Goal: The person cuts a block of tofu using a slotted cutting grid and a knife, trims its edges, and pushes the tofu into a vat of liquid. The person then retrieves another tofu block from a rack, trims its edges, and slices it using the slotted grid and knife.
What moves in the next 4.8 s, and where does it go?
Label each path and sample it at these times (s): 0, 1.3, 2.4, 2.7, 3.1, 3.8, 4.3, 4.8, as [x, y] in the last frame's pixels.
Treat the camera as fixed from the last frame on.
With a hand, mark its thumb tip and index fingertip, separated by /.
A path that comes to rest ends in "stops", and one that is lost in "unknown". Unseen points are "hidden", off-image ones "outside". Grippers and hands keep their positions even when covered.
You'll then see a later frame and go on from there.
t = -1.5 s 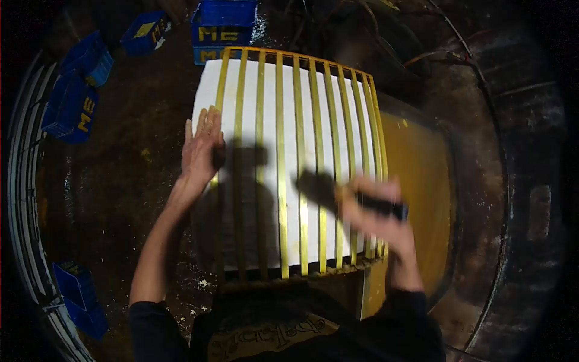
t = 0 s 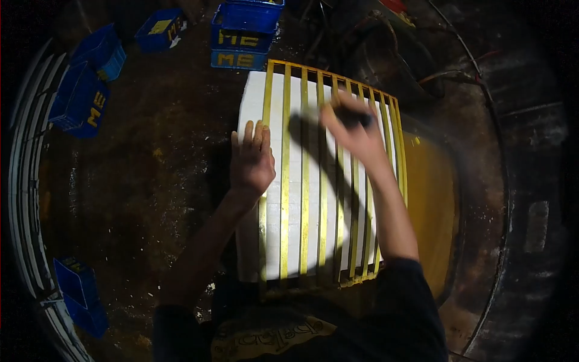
yellow slotted cutting grid: [333, 172] [333, 172] [333, 172] [333, 172] [318, 194] [323, 187] [290, 306] [253, 275]
black-handled knife: [348, 115] [314, 272] [279, 329] [292, 305] hidden hidden hidden hidden
left hand: [268, 149]/[265, 126] [268, 152]/[265, 127] [237, 301]/[207, 256] [277, 265]/[277, 230] [305, 188]/[310, 160] [321, 65]/[316, 67] [240, 336]/[244, 325] [189, 254]/[210, 237]
right hand: [323, 117]/[328, 117] [293, 272]/[295, 264] [267, 327]/[269, 321] [288, 296]/[289, 295] [268, 276]/[278, 270] [285, 296]/[296, 300] [265, 335]/[275, 331] [253, 281]/[255, 281]

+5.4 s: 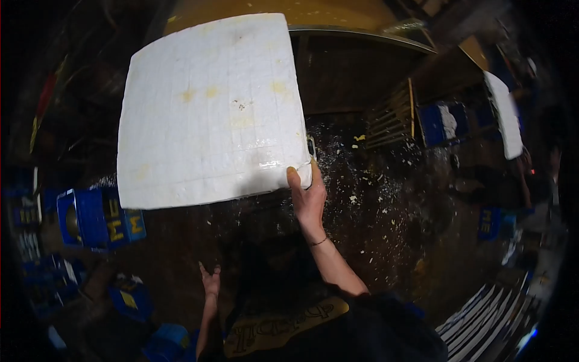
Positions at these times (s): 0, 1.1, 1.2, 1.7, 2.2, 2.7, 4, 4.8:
white tofu slab: [214, 113] [209, 110] [207, 107] [230, 36] [248, 23] [250, 6] hidden hidden
brown wooden board: hidden hidden hidden [212, 69] [227, 30] outside outside [194, 122]
left hand: [214, 267]/[196, 258] [118, 186]/[126, 171] [115, 180]/[124, 165] [130, 77]/[142, 66] [149, 51]/[162, 53] [153, 106]/[147, 111] [169, 21]/[164, 21] [177, 188]/[188, 180]
right hand: [295, 168]/[306, 157] [300, 162]/[293, 149] [299, 159]/[291, 144] [307, 40]/[305, 31] [309, 7]/[309, 1] outside outside [257, 125]/[261, 101]

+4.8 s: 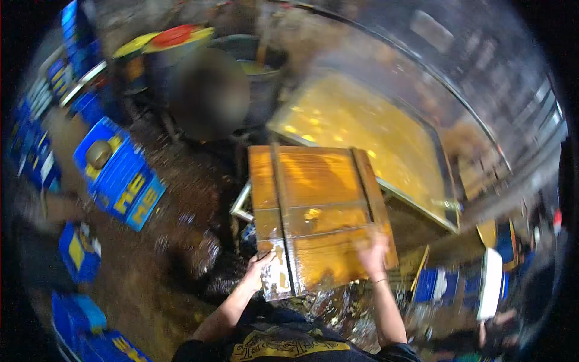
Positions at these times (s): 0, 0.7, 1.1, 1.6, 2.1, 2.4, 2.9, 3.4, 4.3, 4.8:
brown wooden board: [317, 217] outside hidden hidden hidden hidden hidden hidden hidden hidden
left hand: [273, 249]/[278, 247] outside unknown
right hand: [354, 246]/[362, 233] [247, 316]/[246, 308] outside unknown

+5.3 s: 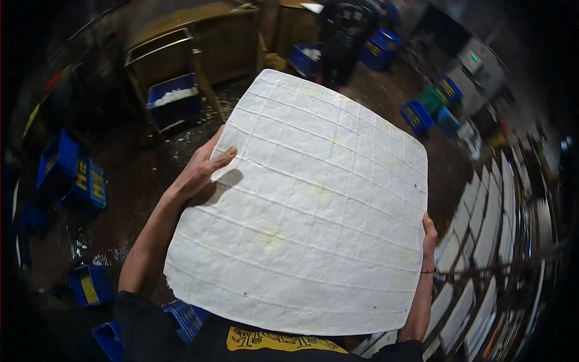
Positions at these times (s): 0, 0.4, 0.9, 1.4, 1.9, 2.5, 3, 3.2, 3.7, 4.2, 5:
black-handled knife: hidden hidden hidden hidden hidden hidden [432, 274] [411, 346] outside [414, 276] [436, 263]
white tofu slab on a board: [306, 204] [297, 176] [302, 213] [295, 223] [275, 214] [278, 220] [288, 229] [283, 212] stops
left hand: [227, 143]/[226, 117] [223, 181]/[207, 156] [203, 319]/[175, 276] [242, 343]/[202, 312] [197, 296]/[178, 271] outside outside outside outside [393, 313]/[383, 312] [334, 266]/[334, 254]
right hand: [424, 210]/[410, 201] [408, 138]/[391, 135] [414, 137]/[399, 141] [397, 138]/[384, 147] [373, 128]/[364, 137] [372, 203]/[364, 209] [441, 270]/[434, 270] [423, 331]/[417, 332] [359, 361]/[357, 361] [417, 273]/[419, 271] [448, 257]/[443, 254]

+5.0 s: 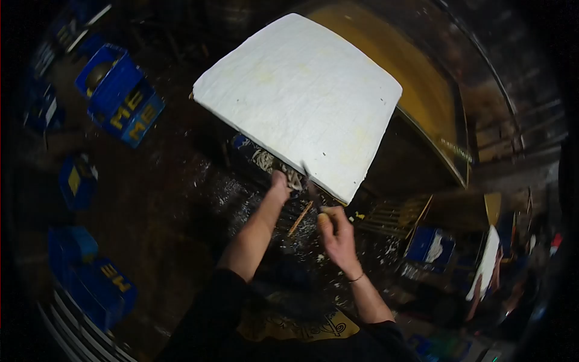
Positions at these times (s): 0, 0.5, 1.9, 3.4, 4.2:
black-handled knife: [312, 190] [397, 146] [391, 142] [265, 78] [285, 10]
left hand: [277, 163]/[286, 164] [339, 83]/[336, 69] [390, 128]/[389, 123] [215, 125]/[218, 129] [294, 33]/[302, 29]
right hand: [323, 214]/[324, 211] [394, 157]/[394, 151] [381, 155]/[389, 149] [249, 94]/[267, 88] [277, 14]/[282, 15]

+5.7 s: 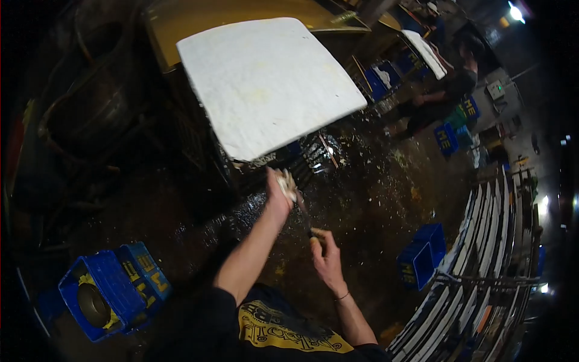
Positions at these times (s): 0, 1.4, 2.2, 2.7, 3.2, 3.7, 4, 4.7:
yellow slotted cutting grid: [315, 156] [356, 118] [301, 81] [283, 71] [291, 66] [284, 71] [284, 70] [312, 61]
black-handled knife: [305, 217] [376, 82] [383, 87] [357, 79] [359, 79] [361, 79] [362, 78] [383, 129]
left hand: [268, 170]/[280, 176] [361, 168]/[343, 160] [245, 93]/[234, 94] [216, 92]/[208, 90] [230, 105]/[216, 101] [252, 162]/[246, 162] [252, 159]/[248, 160] [363, 132]/[357, 121]
right hand: [313, 236]/[313, 228] [370, 90]/[369, 95] [378, 102]/[372, 96] [358, 92]/[355, 89] [358, 92]/[354, 87] [355, 94]/[351, 90] [356, 94]/[353, 92] [393, 129]/[382, 121]

